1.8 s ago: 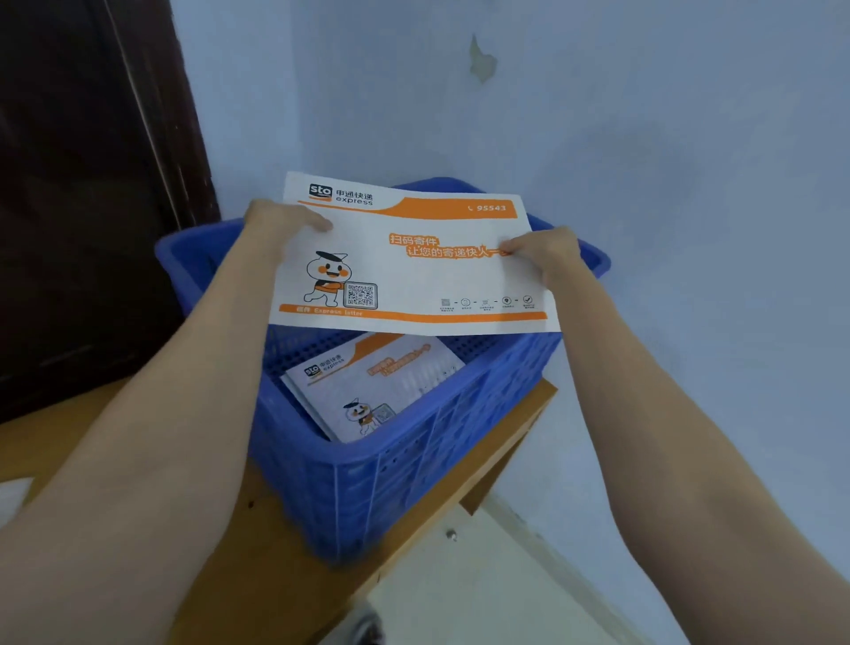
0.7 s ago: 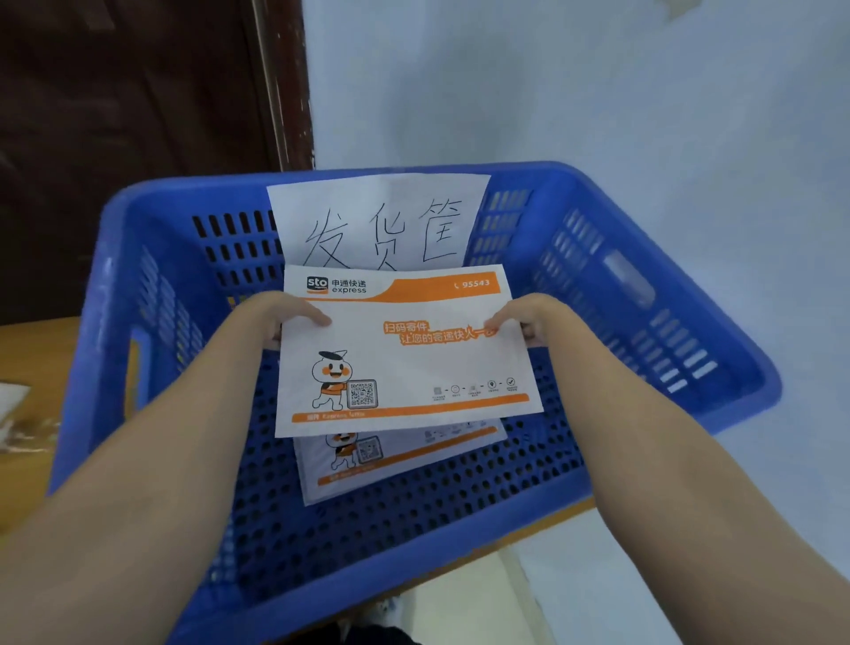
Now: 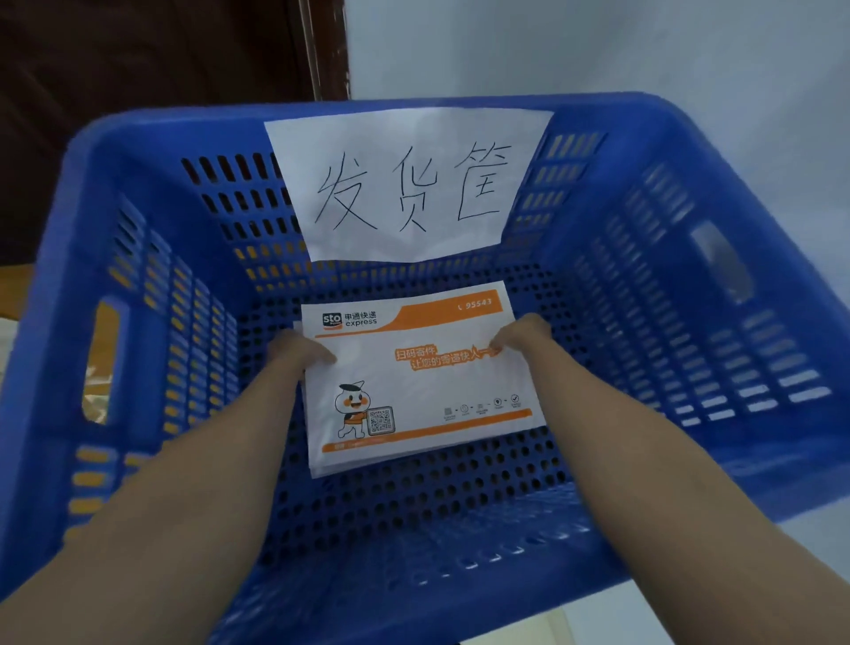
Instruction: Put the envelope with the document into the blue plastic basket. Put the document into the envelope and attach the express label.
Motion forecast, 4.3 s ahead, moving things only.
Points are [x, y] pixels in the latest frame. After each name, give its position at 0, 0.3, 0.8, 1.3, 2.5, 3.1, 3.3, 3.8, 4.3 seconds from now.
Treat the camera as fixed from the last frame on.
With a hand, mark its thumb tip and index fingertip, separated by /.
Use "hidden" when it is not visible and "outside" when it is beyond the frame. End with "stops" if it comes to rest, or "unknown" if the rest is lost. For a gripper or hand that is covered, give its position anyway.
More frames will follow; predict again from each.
left hand: [332, 365]/[314, 359] [325, 372]/[311, 367] [329, 299]/[314, 339] outside outside outside outside outside outside
right hand: [485, 351]/[517, 336] [488, 350]/[500, 347] [411, 255]/[427, 276] [26, 272]/[133, 266] outside outside outside outside outside

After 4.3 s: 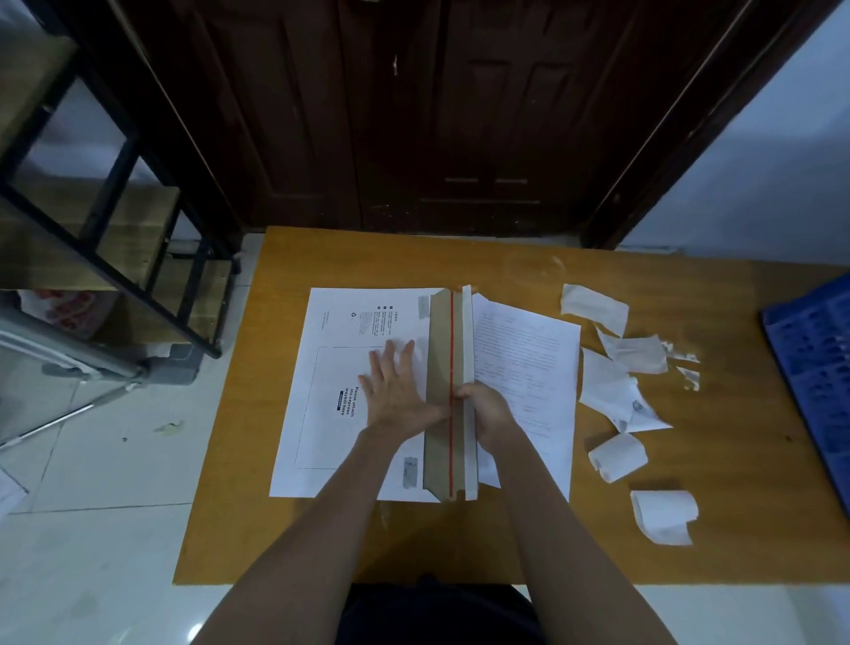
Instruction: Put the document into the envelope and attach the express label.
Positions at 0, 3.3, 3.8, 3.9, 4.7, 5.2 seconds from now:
white express envelope with brown-lined flap: [372, 392] [389, 371] [380, 385] [373, 377] [383, 397] [366, 393]
printed document sheet: [521, 388] [521, 388] [521, 388] [521, 388] [520, 381] [503, 372]
left hand: [453, 404]/[409, 338] [425, 327]/[442, 304] [399, 327]/[422, 310] [394, 320]/[415, 306] [421, 341]/[437, 330] [409, 340]/[424, 330]
right hand: [457, 399]/[448, 393] [419, 409]/[417, 408] [435, 346]/[428, 359] [489, 321]/[480, 328] [522, 427]/[572, 428] [552, 410]/[555, 404]

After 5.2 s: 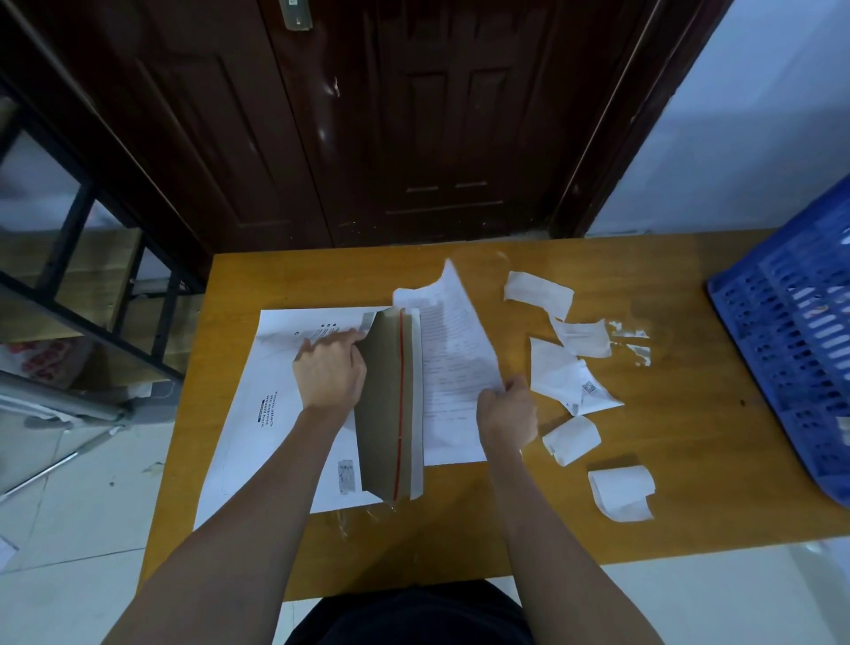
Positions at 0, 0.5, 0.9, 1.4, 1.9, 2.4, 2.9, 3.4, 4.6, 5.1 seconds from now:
white express envelope with brown-lined flap: [309, 406] [282, 415] [279, 414] [299, 411] [312, 405] [316, 400] [317, 399] [347, 392] [360, 402] [388, 416]
printed document sheet: [449, 370] [463, 355] [455, 350] [424, 373] [422, 367] [408, 368] [390, 378] [395, 375] hidden hidden
left hand: [344, 348]/[359, 336] [319, 360]/[334, 348] [315, 362]/[329, 347] [332, 349]/[342, 335] [336, 341]/[344, 323] [339, 337]/[344, 317] [348, 340]/[353, 313] [365, 338]/[368, 306] [385, 337]/[373, 311] [367, 377]/[363, 336]
right hand: [498, 401]/[500, 394] [519, 336]/[539, 334] [514, 333]/[536, 332] [483, 337]/[493, 346] [458, 355]/[492, 359] [432, 386]/[454, 376] [408, 394]/[416, 387] [383, 413]/[391, 400] [447, 373]/[459, 366] [427, 362]/[419, 324]

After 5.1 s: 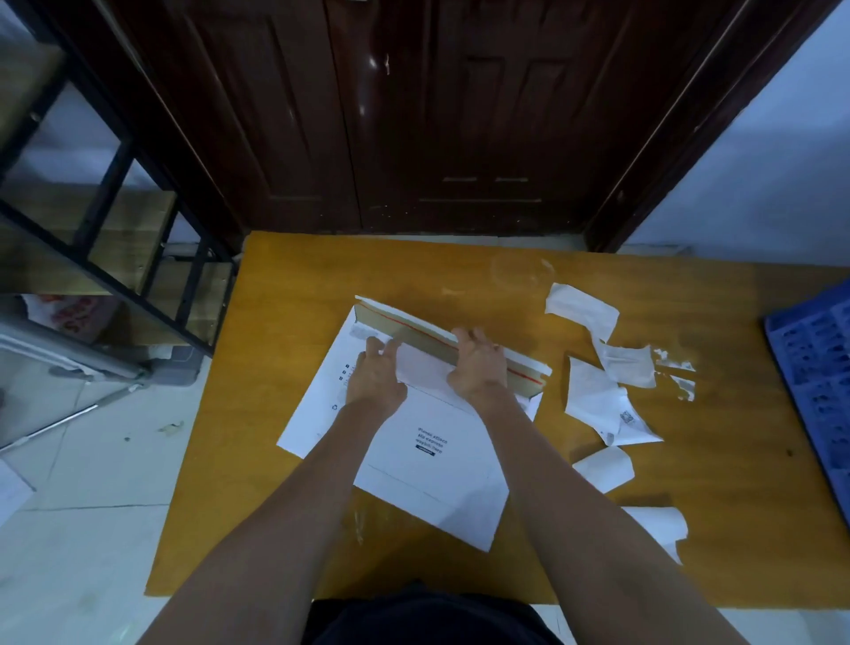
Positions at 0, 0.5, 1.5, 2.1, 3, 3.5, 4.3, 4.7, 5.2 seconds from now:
white express envelope with brown-lined flap: [414, 423] [436, 416] [424, 434] [423, 433] [424, 425] [427, 430] stops
left hand: [396, 381]/[396, 337] [409, 400]/[381, 351] [392, 395]/[372, 377] [387, 393]/[367, 369] [397, 454]/[367, 424] [388, 437]/[361, 403] [341, 405]/[325, 373] [346, 413]/[338, 383] [343, 405]/[346, 382]
right hand: [459, 372]/[455, 330] [448, 386]/[455, 340] [456, 378]/[463, 362] [470, 377]/[477, 361] [412, 355]/[408, 318] [387, 404]/[378, 370] [358, 398]/[360, 366] [354, 413]/[350, 376] [356, 415]/[352, 381]

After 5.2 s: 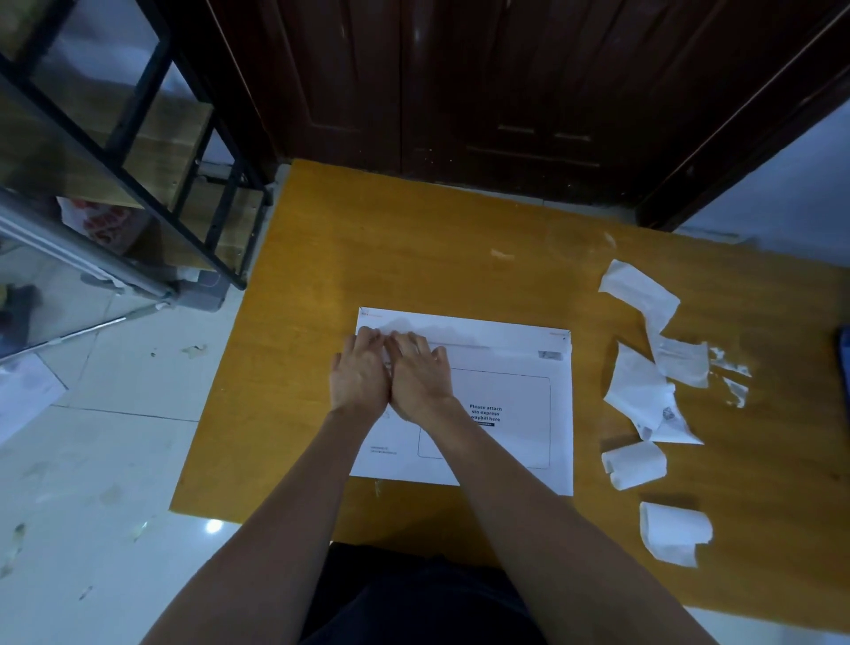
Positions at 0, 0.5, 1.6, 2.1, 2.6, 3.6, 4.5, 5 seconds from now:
small printed express label: [671, 423] [671, 423] [671, 423] [671, 423] [671, 423] [668, 420] [688, 436] [554, 395]
left hand: [376, 355]/[380, 332] [406, 307]/[413, 310] [533, 365]/[543, 339] [531, 386]/[545, 347] [505, 372]/[509, 336] [635, 418]/[643, 414] [670, 412]/[660, 402] [560, 371]/[562, 372]
right hand: [388, 368]/[387, 332] [466, 343]/[459, 313] [546, 374]/[545, 344] [539, 387]/[555, 344] [543, 387]/[548, 345] [640, 444]/[679, 414] [652, 415]/[654, 401] [570, 364]/[569, 369]

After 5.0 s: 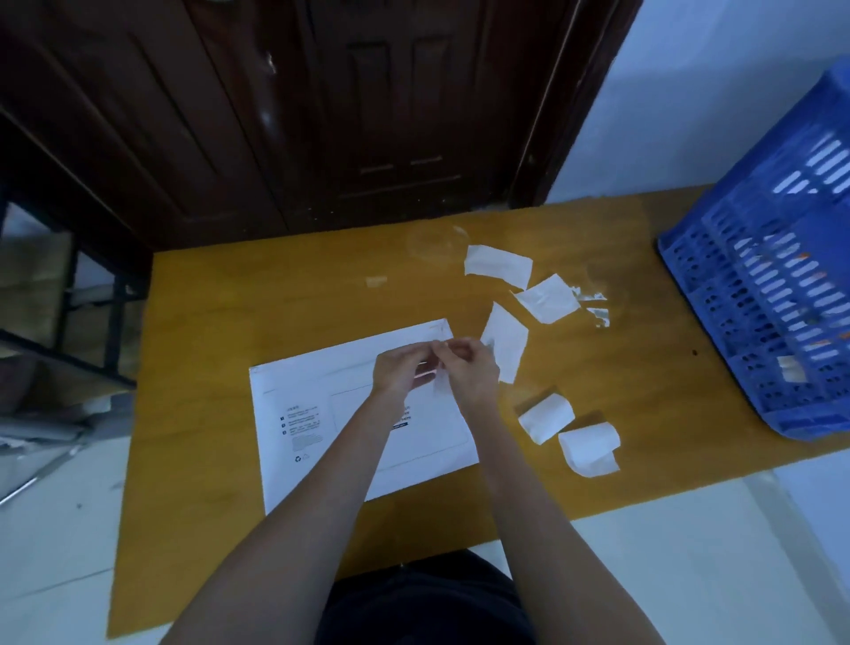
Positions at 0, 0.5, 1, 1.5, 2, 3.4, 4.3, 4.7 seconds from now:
small printed express label: [444, 372] [376, 344] [368, 373] [358, 366] [353, 365] [357, 356] [377, 368] [372, 367]
left hand: [435, 349]/[439, 350] [378, 367]/[358, 357] [356, 362]/[357, 362] [340, 363]/[347, 359] [336, 359]/[346, 357] [341, 361]/[347, 363] [357, 357]/[364, 366] [343, 344]/[355, 364]
right hand: [439, 340]/[442, 345] [379, 362]/[373, 377] [373, 359]/[368, 367] [351, 351]/[354, 368] [358, 358]/[353, 369] [361, 355]/[352, 381] [385, 338]/[380, 352] [380, 340]/[375, 355]

